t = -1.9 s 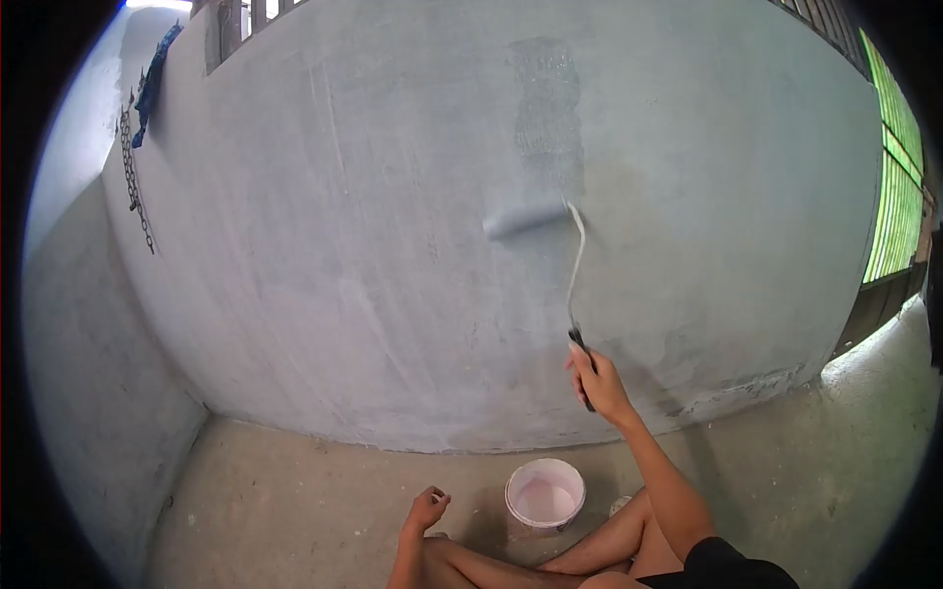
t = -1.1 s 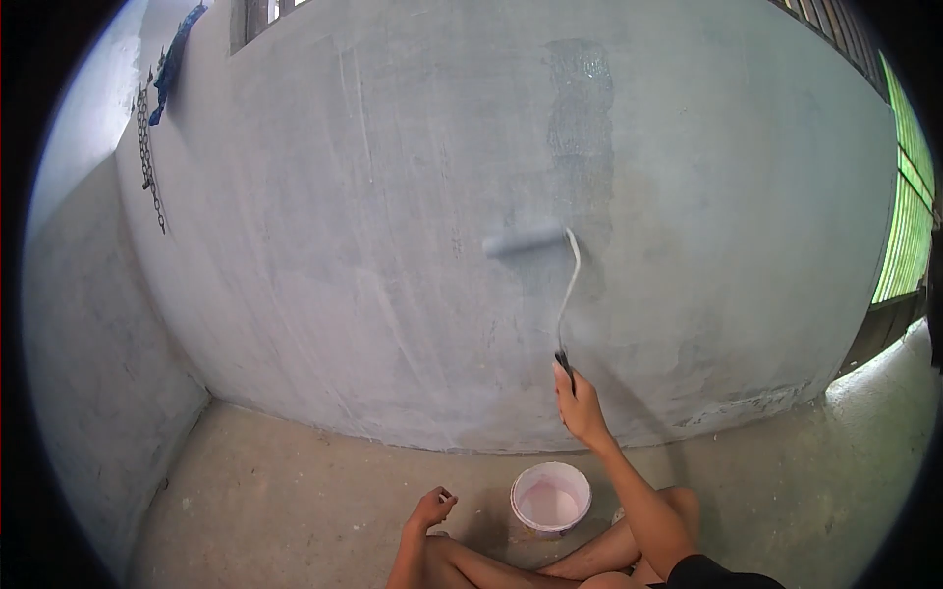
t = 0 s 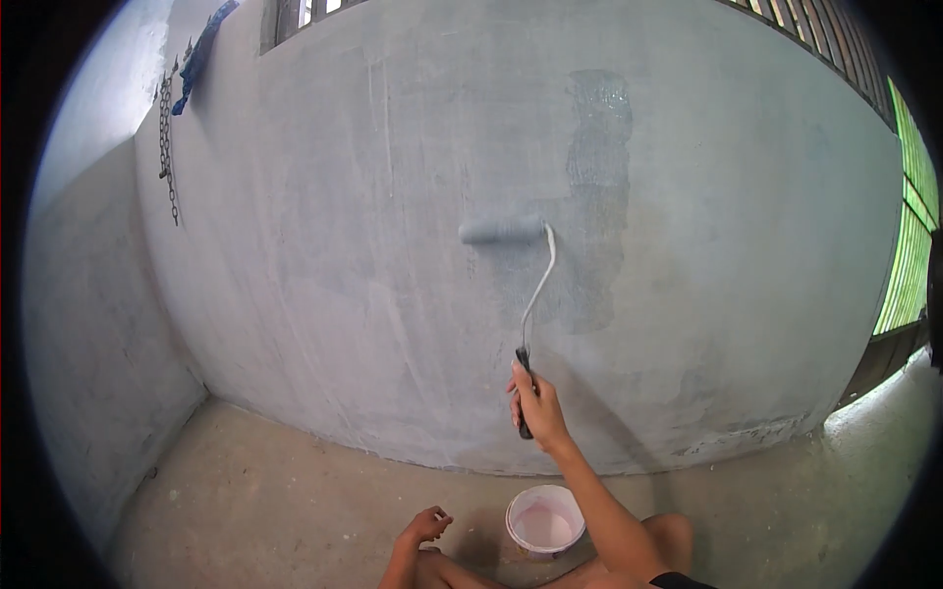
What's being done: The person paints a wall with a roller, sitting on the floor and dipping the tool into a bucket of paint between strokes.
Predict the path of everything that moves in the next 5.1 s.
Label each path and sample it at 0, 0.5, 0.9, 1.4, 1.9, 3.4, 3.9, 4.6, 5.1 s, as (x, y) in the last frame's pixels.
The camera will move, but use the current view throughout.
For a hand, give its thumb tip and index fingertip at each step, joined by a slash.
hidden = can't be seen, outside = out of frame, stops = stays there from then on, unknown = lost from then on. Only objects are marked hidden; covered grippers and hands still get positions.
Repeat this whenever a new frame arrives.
paint roller with black handle: (536, 292) (538, 357) (534, 342) (531, 317) (532, 310) (530, 333) (533, 374) (532, 418) (527, 407)
left hand: (452, 519)/(446, 520) (453, 521)/(445, 521) (450, 510)/(441, 510) outside/(126, 533) (256, 583)/(112, 494) (443, 520)/(440, 512) (445, 529)/(439, 525) stops
right hand: (518, 371)/(511, 395) (521, 425)/(514, 444) (518, 413)/(512, 434) (527, 395)/(523, 420) (526, 391)/(523, 415) (511, 404)/(506, 428) (515, 440)/(512, 459) (514, 472)/(509, 493) (506, 465)/(502, 485)

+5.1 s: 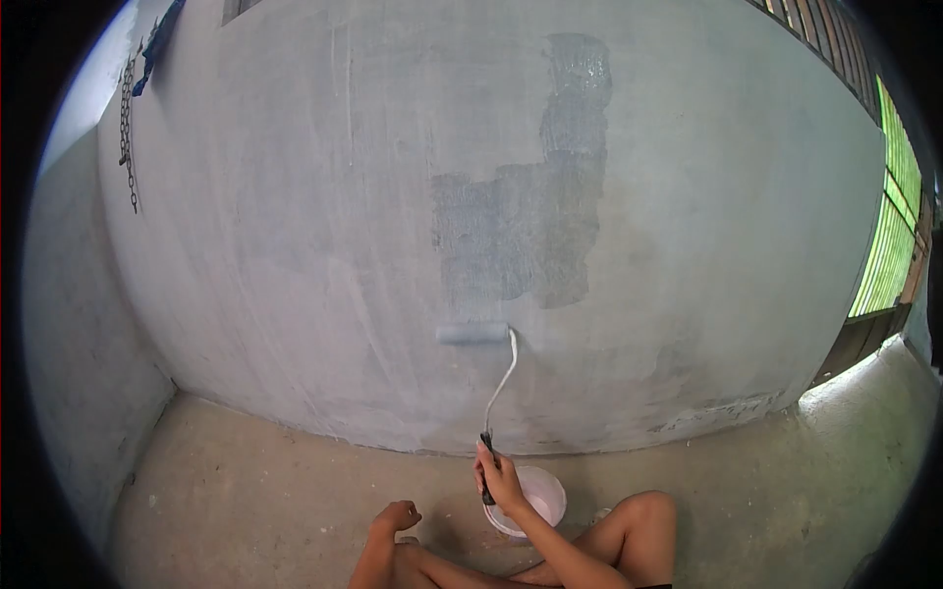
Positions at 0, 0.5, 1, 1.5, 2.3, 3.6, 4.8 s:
paint roller with black handle: (500, 386) (498, 368) (502, 395) (505, 413) (496, 414) (518, 434) (514, 428)
right hand: (481, 448)/(478, 469) (480, 435)/(479, 458) (484, 459)/(484, 479) (491, 472)/(489, 491) (478, 472)/(474, 492) (503, 484)/(496, 509) (497, 482)/(491, 506)

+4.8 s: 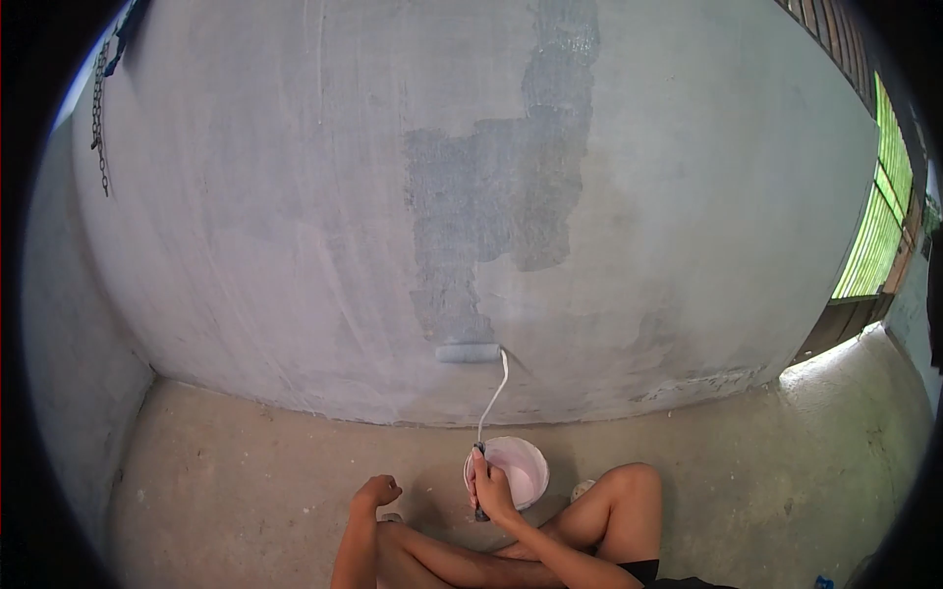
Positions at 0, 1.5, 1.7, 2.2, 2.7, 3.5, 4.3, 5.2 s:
paint roller with black handle: (494, 398) (526, 367) (530, 320) (526, 351) (525, 384) (523, 395) (551, 342) (568, 318)
right hand: (477, 454)/(473, 481) (512, 427)/(503, 458) (513, 389)/(503, 424) (510, 414)/(501, 446) (511, 440)/(505, 469) (509, 450)/(500, 479) (531, 409)/(520, 440) (550, 381)/(539, 412)

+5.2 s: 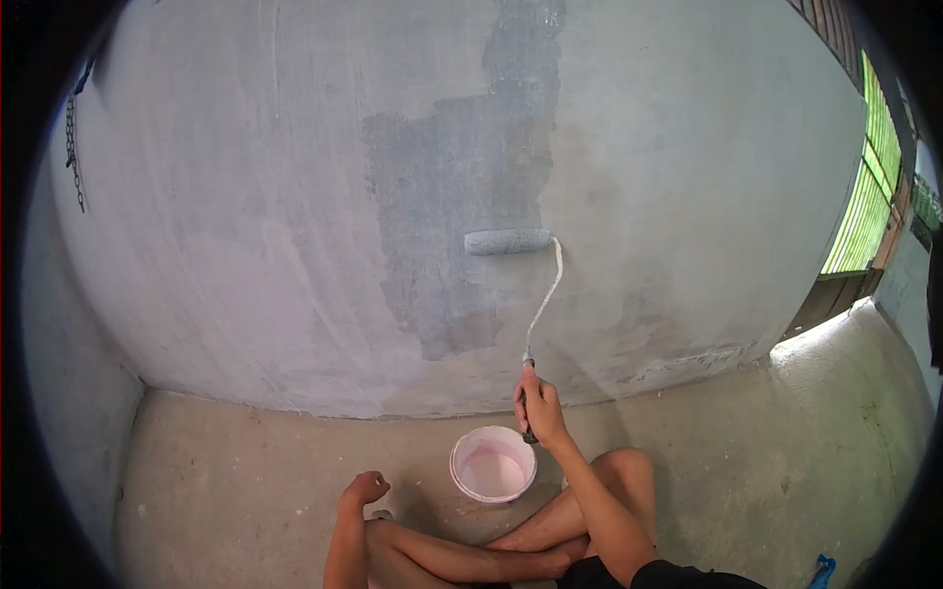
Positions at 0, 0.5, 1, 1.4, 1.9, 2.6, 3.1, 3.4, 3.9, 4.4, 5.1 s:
paint roller with black handle: (545, 302) (534, 334) (535, 337) (537, 328) (540, 340) (541, 360) (536, 373) (535, 369) (543, 340) (613, 221) (584, 301)
right hand: (530, 369)/(520, 401) (519, 395)/(512, 424) (520, 393)/(515, 422) (527, 389)/(521, 420) (529, 405)/(523, 437) (529, 420)/(522, 452) (526, 428)/(518, 460) (524, 427)/(517, 458) (531, 405)/(521, 435) (602, 293)/(575, 320) (565, 358)/(556, 379)

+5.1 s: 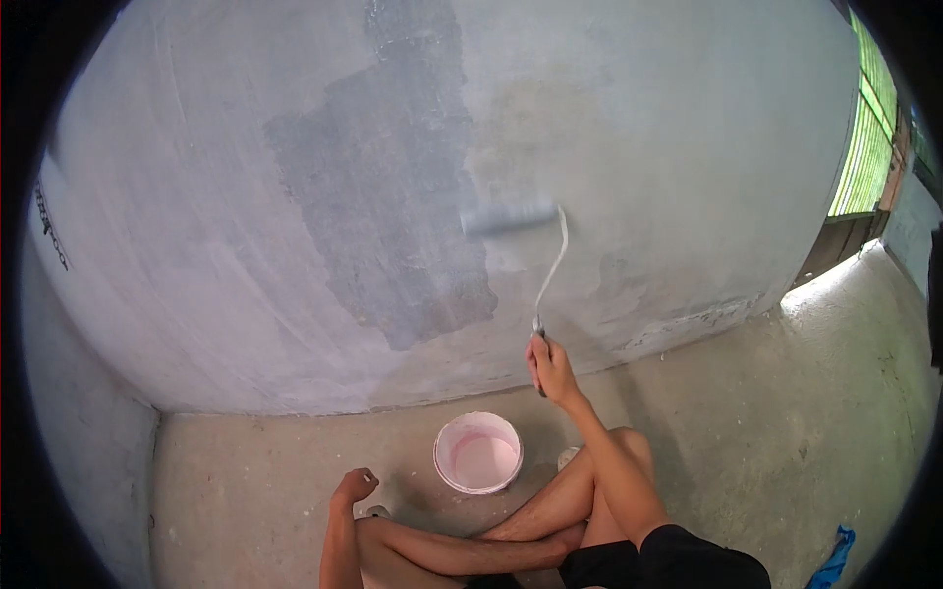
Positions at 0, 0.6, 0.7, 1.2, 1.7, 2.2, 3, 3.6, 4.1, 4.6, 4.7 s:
paint roller with black handle: (551, 271) (554, 305) (549, 311) (553, 320) (545, 331) (549, 327) (561, 330) (557, 361) (559, 326) (551, 184) (550, 208)
right hand: (534, 338)/(529, 361) (533, 361)/(533, 373) (533, 362)/(531, 375) (534, 373)/(533, 387) (525, 379)/(524, 401) (530, 373)/(532, 396) (550, 393)/(551, 424) (543, 415)/(548, 444) (544, 389)/(545, 413) (529, 267)/(533, 309) (529, 289)/(535, 323)

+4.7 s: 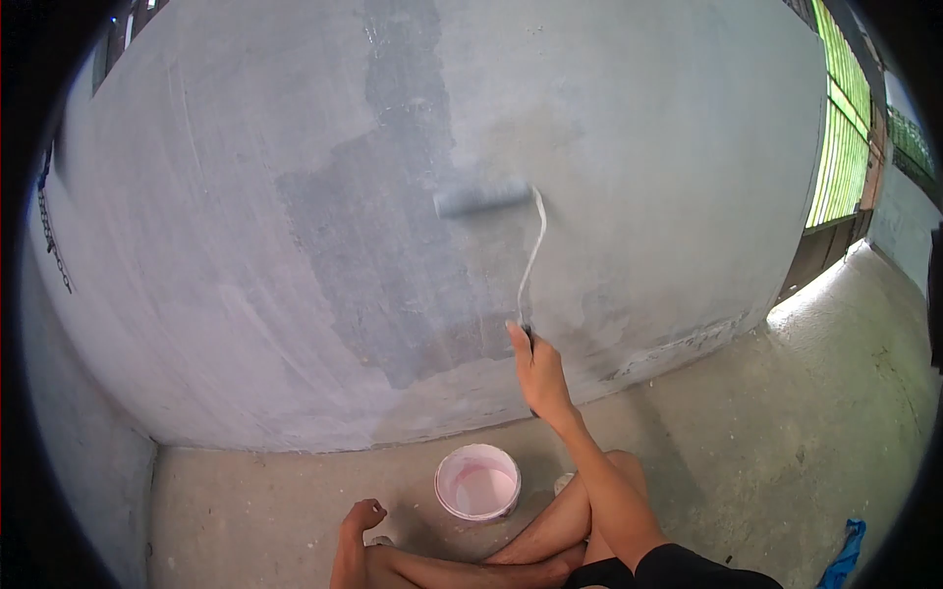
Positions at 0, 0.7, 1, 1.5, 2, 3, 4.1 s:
paint roller with black handle: (532, 255) (591, 217) (583, 344) (595, 257) (587, 316) (580, 346) (557, 385)
right hand: (515, 327)/(523, 357) (594, 287)/(584, 326) (579, 401)/(576, 428) (586, 316)/(570, 355) (582, 373)/(572, 405) (573, 399)/(566, 433) (554, 426)/(542, 460)

